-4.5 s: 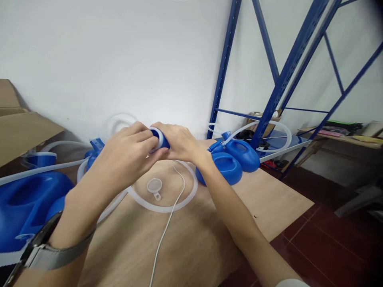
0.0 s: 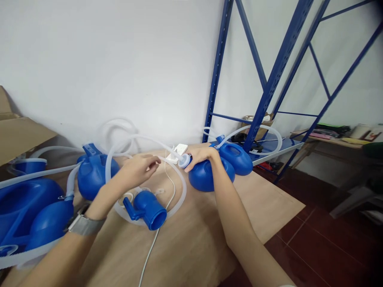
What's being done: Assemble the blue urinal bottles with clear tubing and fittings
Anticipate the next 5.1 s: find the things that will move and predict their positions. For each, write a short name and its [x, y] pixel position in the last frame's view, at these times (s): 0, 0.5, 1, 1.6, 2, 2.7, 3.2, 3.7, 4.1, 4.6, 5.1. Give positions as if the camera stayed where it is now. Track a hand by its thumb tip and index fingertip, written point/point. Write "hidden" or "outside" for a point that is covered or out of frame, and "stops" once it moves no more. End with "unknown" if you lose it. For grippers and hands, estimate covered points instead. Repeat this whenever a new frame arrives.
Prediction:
white rim ring: [186, 161] [186, 161] [186, 161] [186, 161] [186, 161] [186, 161] [186, 161] [178, 165] [179, 168] stops
blue urinal bottle: [208, 175] [204, 180] [204, 180] [203, 180] [204, 180] [204, 180] [204, 180] [202, 180] [201, 183] stops
clear corrugated tube: [129, 138] [120, 144] [121, 145] [120, 144] [117, 144] [115, 148] [104, 143] [98, 154] stops
left hand: [157, 167]/[160, 166] [173, 168]/[185, 155] [175, 171]/[184, 156] [171, 166]/[187, 156] [173, 164]/[184, 155] [169, 164]/[189, 156] [161, 156]/[177, 149] [177, 172]/[176, 168] [185, 178]/[171, 176] [188, 180]/[168, 177] [186, 176]/[168, 178]
right hand: [187, 174]/[181, 163] [188, 179]/[177, 167] [187, 178]/[175, 164] [187, 176]/[187, 167] [187, 174]/[181, 163] [191, 161]/[183, 154] [183, 164]/[179, 160] [185, 171]/[178, 168] [187, 182]/[182, 176] [189, 187]/[185, 178] [187, 186]/[185, 177]

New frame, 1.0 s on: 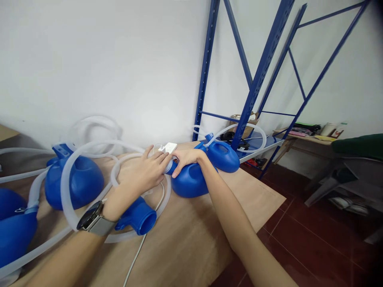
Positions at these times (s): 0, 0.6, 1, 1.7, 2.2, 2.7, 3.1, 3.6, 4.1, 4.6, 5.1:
white rim ring: [169, 167] [169, 167] [169, 167] [169, 167] [169, 167] [159, 167] [160, 170] [164, 173] [162, 171] stops
blue urinal bottle: [190, 180] [190, 180] [191, 180] [191, 180] [190, 181] [188, 181] [187, 184] stops
clear corrugated tube: [96, 144] [95, 143] [91, 144] [88, 148] [74, 143] [68, 156] stops
left hand: [161, 172]/[171, 155] [157, 166]/[174, 155] [158, 164]/[171, 155] [155, 164]/[176, 155] [145, 156]/[163, 148] [163, 173]/[162, 168] [172, 178]/[156, 178] [174, 181]/[152, 179] [171, 177]/[152, 180] [173, 170]/[157, 173] [172, 173]/[157, 178]
right hand: [174, 179]/[162, 164] [174, 177]/[174, 167] [174, 175]/[168, 163] [178, 160]/[170, 153] [169, 164]/[166, 160] [171, 171]/[165, 168] [174, 183]/[169, 177] [176, 188]/[172, 179] [174, 188]/[171, 177] [170, 182]/[170, 174] [172, 184]/[172, 174]

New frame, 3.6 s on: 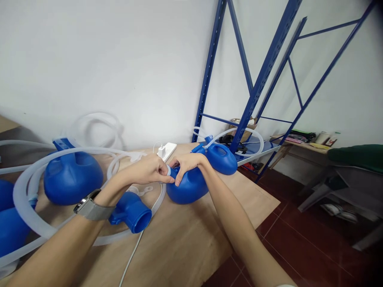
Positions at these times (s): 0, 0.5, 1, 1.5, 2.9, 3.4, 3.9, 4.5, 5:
blue funnel cup with handle: [133, 212] [133, 212] [133, 212] [133, 212] [133, 212] [116, 212] [140, 190] [150, 180] [144, 182]
white rim ring: [168, 171] [166, 169] [166, 165] [166, 167] hidden [129, 183] stops
blue urinal bottle: [187, 185] [186, 185] [185, 180] [186, 183] [190, 174] stops
clear corrugated tube: [75, 150] [75, 150] [75, 150] [75, 150] [75, 150] [75, 150] [69, 150] [58, 153] [67, 148]
left hand: [174, 180]/[154, 177] [172, 175]/[153, 178] [174, 169]/[158, 171] [173, 172]/[158, 176] [143, 174]/[132, 177] [114, 186]/[124, 182] [126, 183]/[130, 181] [129, 172]/[132, 176] [131, 169]/[124, 185]
right hand: [176, 186]/[172, 178] [174, 186]/[172, 176] [170, 180]/[170, 173] [172, 183]/[172, 173] [174, 169]/[167, 153] [106, 230]/[118, 185] [150, 179]/[151, 174] [163, 170]/[157, 169] [158, 173]/[152, 169]

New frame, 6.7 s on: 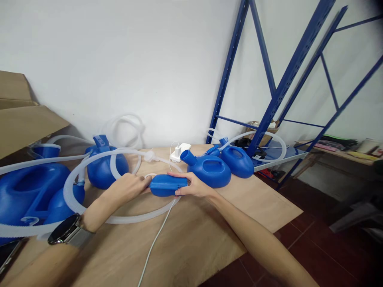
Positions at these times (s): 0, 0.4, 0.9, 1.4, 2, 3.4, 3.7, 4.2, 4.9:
blue funnel cup with handle: [168, 186] [167, 193] [168, 177] [163, 186] [163, 193] [164, 178] [166, 190] [163, 181] [154, 198]
clear corrugated tube: [102, 155] [99, 159] [109, 151] [104, 152] [99, 156] [106, 166] [94, 177] stops
left hand: [149, 186]/[148, 181] [152, 188]/[149, 189] [144, 178]/[155, 172] [147, 187]/[143, 184] [147, 187]/[143, 185] [137, 184]/[143, 180] [123, 191]/[128, 188] [131, 188]/[129, 194] [149, 191]/[149, 180]
right hand: [175, 194]/[165, 173] [180, 203]/[161, 187] [175, 172]/[168, 168] [170, 194]/[163, 173] [175, 205]/[158, 185] [176, 171]/[169, 165] [176, 180]/[174, 169] [173, 180]/[177, 168] [142, 211]/[145, 171]

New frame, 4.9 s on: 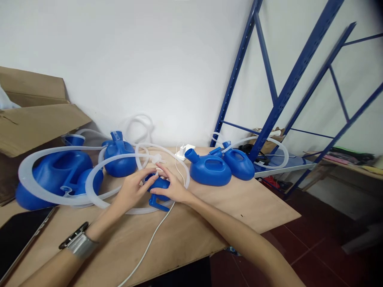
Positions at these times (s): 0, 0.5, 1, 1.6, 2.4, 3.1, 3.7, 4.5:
blue funnel cup with handle: [159, 188] [161, 185] [162, 187] [162, 188] [165, 187] [147, 176] [147, 187] [145, 185]
white rim ring: [154, 175] [154, 176] [154, 176] [156, 177] [165, 169] [146, 159] [153, 170] [152, 165]
white rim ring: [158, 170] [158, 170] [158, 170] [158, 170] [158, 170] [158, 170] [172, 161] [190, 149]
left hand: [156, 177]/[157, 170] [152, 173]/[156, 168] [155, 180]/[158, 167] [169, 199]/[155, 161] [172, 208]/[162, 166] [147, 166]/[141, 158] [151, 173]/[149, 172] [146, 169]/[148, 162]
right hand: [149, 193]/[154, 162] [152, 189]/[154, 169] [153, 188]/[155, 169] [156, 184]/[155, 168] [166, 173]/[165, 164] [168, 177]/[165, 166] [158, 176]/[153, 170] [193, 151]/[188, 146]

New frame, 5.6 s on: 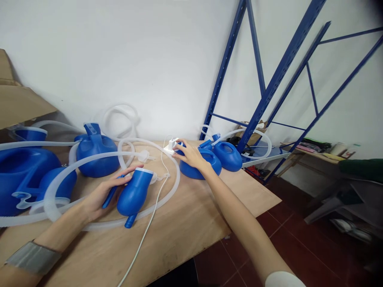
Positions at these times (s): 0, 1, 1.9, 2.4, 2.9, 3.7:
left hand: [135, 173]/[141, 166] [136, 178]/[141, 168] [137, 177]/[143, 170] [136, 178]/[144, 170] [139, 180]/[143, 172] [138, 178]/[139, 174]
right hand: [173, 156]/[173, 151] [181, 140]/[177, 141] [174, 146]/[171, 144] [172, 150]/[175, 137] [173, 152]/[173, 140] [177, 158]/[173, 154]

